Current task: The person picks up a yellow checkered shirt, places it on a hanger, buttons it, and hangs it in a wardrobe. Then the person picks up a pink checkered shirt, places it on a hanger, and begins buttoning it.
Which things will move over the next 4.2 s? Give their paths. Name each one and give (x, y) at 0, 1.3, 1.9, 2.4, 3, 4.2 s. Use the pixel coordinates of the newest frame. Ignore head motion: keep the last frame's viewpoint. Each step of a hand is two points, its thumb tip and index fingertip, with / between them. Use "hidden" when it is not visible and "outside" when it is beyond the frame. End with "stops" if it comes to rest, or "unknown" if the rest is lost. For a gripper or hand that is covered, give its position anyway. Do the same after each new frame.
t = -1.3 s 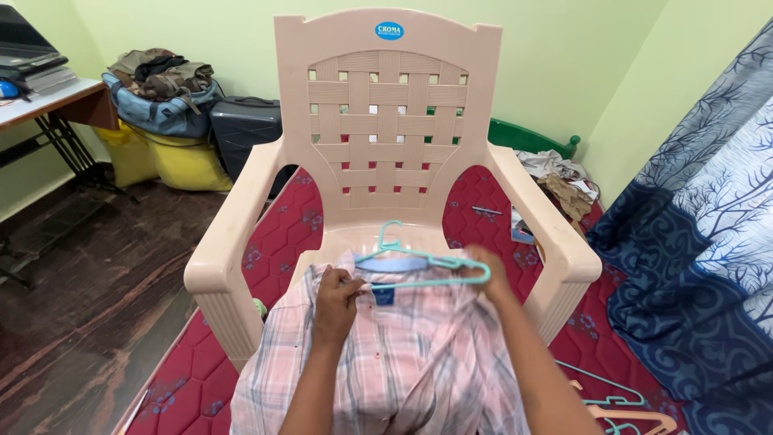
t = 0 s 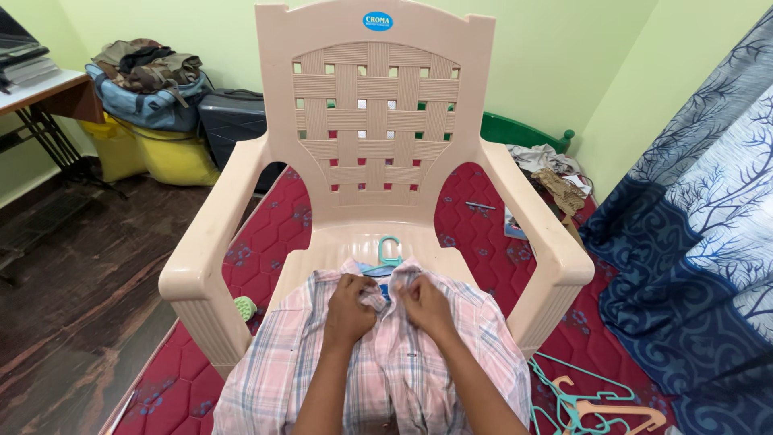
left hand: (365, 303)/(372, 285) (365, 294)/(360, 285) (372, 292)/(358, 292) (379, 312)/(368, 311) (377, 301)/(374, 304) (381, 303)/(379, 306)
right hand: (397, 287)/(415, 285) (392, 309)/(398, 310) (390, 309)/(394, 309) (387, 308)/(393, 309) (385, 306)/(388, 307) (389, 305)/(388, 305)

